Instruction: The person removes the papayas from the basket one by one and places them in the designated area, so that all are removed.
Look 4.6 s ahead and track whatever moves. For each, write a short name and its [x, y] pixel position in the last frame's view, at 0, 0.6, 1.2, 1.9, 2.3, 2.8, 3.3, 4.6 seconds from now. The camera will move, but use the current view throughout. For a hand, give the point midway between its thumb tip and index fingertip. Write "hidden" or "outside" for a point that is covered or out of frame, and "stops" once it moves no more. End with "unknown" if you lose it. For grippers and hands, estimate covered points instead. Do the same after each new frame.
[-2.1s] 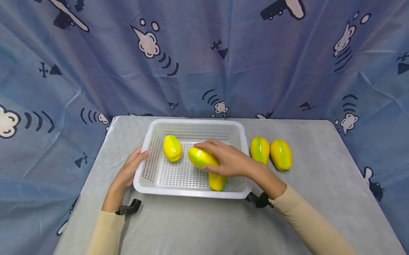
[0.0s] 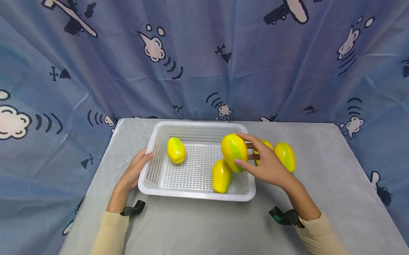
yellow-green papaya: [235, 152] [242, 152] [256, 151] [269, 153] [272, 153] [275, 153] [277, 153] [305, 150]
right hand: [242, 148] [251, 146] [265, 146] [277, 148] [281, 148] [284, 148] [286, 148] [314, 145]

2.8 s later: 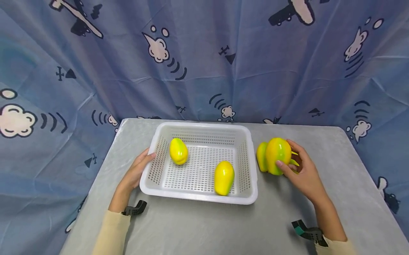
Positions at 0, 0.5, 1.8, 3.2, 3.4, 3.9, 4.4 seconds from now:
yellow-green papaya: [279, 156] [281, 156] [309, 153] [311, 160] stops
right hand: [287, 151] [290, 151] [319, 149] [319, 154] stops

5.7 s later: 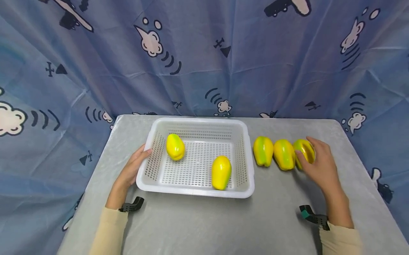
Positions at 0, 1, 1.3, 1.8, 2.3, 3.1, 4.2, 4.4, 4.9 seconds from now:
right hand: [309, 143] [281, 141] [273, 141] [259, 140] [247, 144] [230, 152] [224, 163] [222, 166] [213, 167]

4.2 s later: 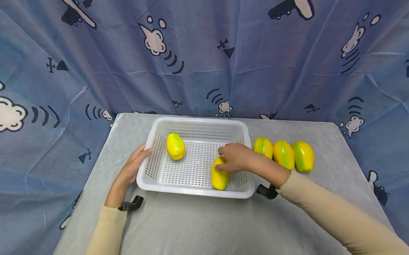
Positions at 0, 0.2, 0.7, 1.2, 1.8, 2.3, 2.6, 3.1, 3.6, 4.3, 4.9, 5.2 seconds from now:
yellow-green papaya: [220, 174] [220, 174] [215, 174] [215, 174] [214, 172] [215, 172] [215, 170] [215, 167] [214, 164] [217, 160] [223, 158] [229, 157]
right hand: [225, 164] [222, 166] [213, 168] [210, 171] [211, 170] [212, 169] [213, 167] [214, 164] [214, 161] [218, 156] [227, 153] [233, 152]

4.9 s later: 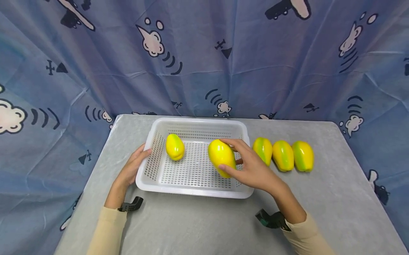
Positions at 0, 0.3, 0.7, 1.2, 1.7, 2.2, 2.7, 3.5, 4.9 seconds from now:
yellow-green papaya: [222, 158] [227, 157] [235, 158] [243, 158] [255, 161] [262, 162] [269, 167] [267, 171] [275, 177]
right hand: [225, 153] [232, 152] [241, 152] [250, 153] [264, 155] [270, 156] [277, 161] [274, 165] [281, 169]

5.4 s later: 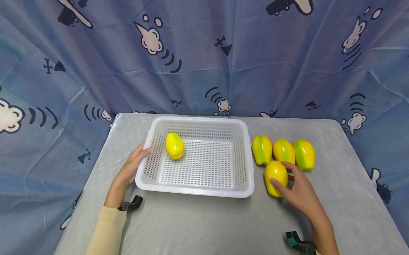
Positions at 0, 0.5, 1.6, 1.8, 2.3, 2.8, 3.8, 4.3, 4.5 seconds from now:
right hand: [282, 171] [281, 171] [284, 168] [283, 166] [277, 158] [268, 151] [243, 138] [227, 135] [221, 135]

